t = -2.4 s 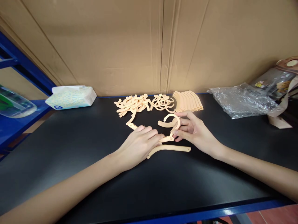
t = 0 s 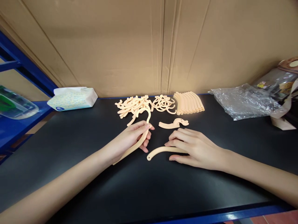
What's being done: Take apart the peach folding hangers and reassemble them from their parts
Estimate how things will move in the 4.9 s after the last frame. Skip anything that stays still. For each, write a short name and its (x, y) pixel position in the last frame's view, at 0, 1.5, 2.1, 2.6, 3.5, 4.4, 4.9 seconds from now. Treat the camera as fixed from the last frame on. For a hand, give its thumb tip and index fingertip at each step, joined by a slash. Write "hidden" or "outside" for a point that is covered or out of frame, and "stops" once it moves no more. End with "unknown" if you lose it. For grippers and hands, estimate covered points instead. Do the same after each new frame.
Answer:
peach hanger arm with hook: (141, 139) (147, 145) (147, 146) (146, 146) (147, 147) (152, 146) (153, 146)
long curved peach hanger arm: (169, 149) (173, 139) (174, 138) (173, 140) (174, 144) (176, 148) (177, 148)
left hand: (151, 124)/(154, 130) (158, 133)/(164, 135) (159, 135)/(165, 137) (158, 135)/(161, 138) (159, 138)/(163, 139) (163, 140)/(162, 152) (163, 142)/(161, 153)
right hand: (171, 157)/(168, 148) (173, 142)/(174, 141) (173, 140)/(173, 140) (174, 143)/(173, 141) (174, 147)/(171, 148) (171, 153)/(184, 155) (171, 151)/(184, 155)

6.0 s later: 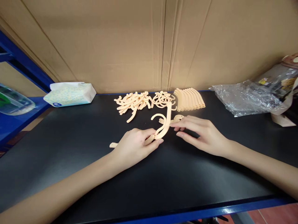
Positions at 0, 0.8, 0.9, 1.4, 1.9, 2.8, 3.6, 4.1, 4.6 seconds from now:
peach hanger arm with hook: (152, 138) (168, 151) (169, 151) (175, 148) (178, 146) (180, 146) (173, 146) (171, 149) (172, 146)
long curved peach hanger arm: (168, 123) (168, 123) (168, 124) (170, 129) (175, 130) (177, 129) (174, 130) (173, 127) (174, 122)
small peach hanger clip: (173, 121) (173, 121) (173, 121) (173, 121) (172, 122) (170, 119) (155, 130) (152, 133) (151, 132)
left hand: (161, 139)/(147, 144) (167, 158)/(172, 146) (166, 157)/(172, 147) (163, 150)/(167, 146) (162, 147)/(166, 141) (162, 143)/(169, 137) (152, 129)/(153, 134) (150, 131)/(157, 133) (149, 130)/(158, 130)
right hand: (180, 134)/(171, 128) (177, 137)/(176, 137) (178, 136)/(176, 136) (184, 133)/(179, 136) (186, 122)/(182, 122) (185, 121)/(187, 123) (172, 153)/(173, 148) (176, 150)/(174, 151) (176, 147)/(177, 149)

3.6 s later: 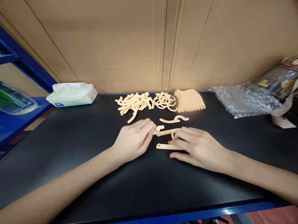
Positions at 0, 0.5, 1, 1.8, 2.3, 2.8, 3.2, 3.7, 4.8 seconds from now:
peach hanger arm with hook: (173, 147) (171, 149) (172, 146) (174, 142) (174, 138) (175, 139) (174, 142) stops
long curved peach hanger arm: (174, 131) (173, 128) (175, 123) (179, 120) (181, 115) stops
small peach hanger clip: (156, 130) (153, 133) (152, 132) (150, 133) (159, 135) (159, 138) (159, 143) stops
left hand: (152, 130)/(153, 134) (151, 132)/(157, 133) (150, 131)/(159, 131) (157, 132)/(150, 134) (161, 138)/(154, 146) (160, 138)/(155, 147) (165, 147)/(159, 147) (164, 146)/(154, 148) (164, 147)/(155, 149)
right hand: (172, 153)/(173, 148) (176, 150)/(174, 151) (176, 148)/(178, 149) (173, 145)/(173, 140) (175, 140)/(172, 135) (174, 141)/(172, 135) (173, 143)/(170, 137) (174, 145)/(171, 139) (175, 145)/(170, 140)

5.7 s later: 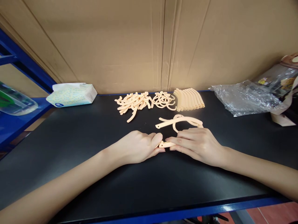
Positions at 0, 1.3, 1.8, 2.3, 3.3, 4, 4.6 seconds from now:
left hand: (163, 148)/(152, 147) (162, 147)/(152, 148) (161, 149)/(153, 152) (161, 149)/(161, 144) (165, 148)/(154, 148) stops

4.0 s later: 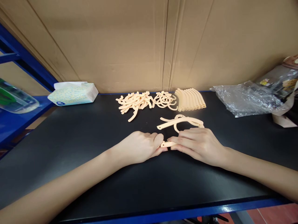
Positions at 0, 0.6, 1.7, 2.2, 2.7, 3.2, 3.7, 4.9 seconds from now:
long curved peach hanger arm: (179, 120) (178, 122) (179, 120) (177, 123) (177, 124) (177, 121) (174, 123) (179, 111)
small peach hanger clip: (160, 145) (160, 145) (160, 145) hidden hidden hidden hidden (159, 121)
left hand: (167, 148)/(154, 147) (164, 149)/(154, 149) (165, 148)/(154, 149) (163, 147)/(154, 148) (164, 149)/(153, 149) (164, 149)/(158, 149) (159, 143)/(153, 144) (151, 132)/(160, 126)
right hand: (174, 147)/(171, 141) (173, 147)/(170, 143) (174, 147)/(171, 142) (174, 148)/(169, 144) (174, 147)/(169, 143) (173, 146)/(170, 141) (181, 131)/(184, 132) (184, 121)/(180, 120)

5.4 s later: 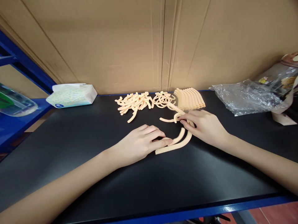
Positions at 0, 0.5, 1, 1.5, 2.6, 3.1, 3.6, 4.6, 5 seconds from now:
peach hanger arm with hook: (178, 146) (177, 145) (169, 144) (163, 151) (145, 143) (144, 137) (143, 136) (149, 124) (151, 124)
long curved peach hanger arm: (180, 111) (178, 113) (172, 126) (172, 132) (167, 153) (164, 153) (160, 150) (158, 145) (158, 144)
small peach hanger clip: (176, 139) (167, 141) (162, 132) (157, 134) (152, 127) (152, 124) (149, 121) (153, 120) (155, 121)
small peach hanger clip: (173, 120) (173, 120) (173, 120) (173, 120) (173, 120) (174, 119) (177, 121) (183, 125) (181, 126)
left hand: (157, 141)/(171, 142) (164, 151)/(170, 140) (156, 135)/(158, 124) (145, 131)/(144, 129) (151, 136)/(148, 129) (149, 130)/(149, 128) (146, 127)/(147, 127) (164, 148)/(160, 144) (162, 146)/(157, 149)
right hand: (184, 121)/(179, 119) (182, 123)/(179, 123) (176, 144)/(179, 139) (177, 171)/(175, 145) (173, 158)/(168, 145) (178, 134)/(174, 121) (177, 129)/(178, 122) (186, 126)/(182, 127) (177, 129)/(179, 126)

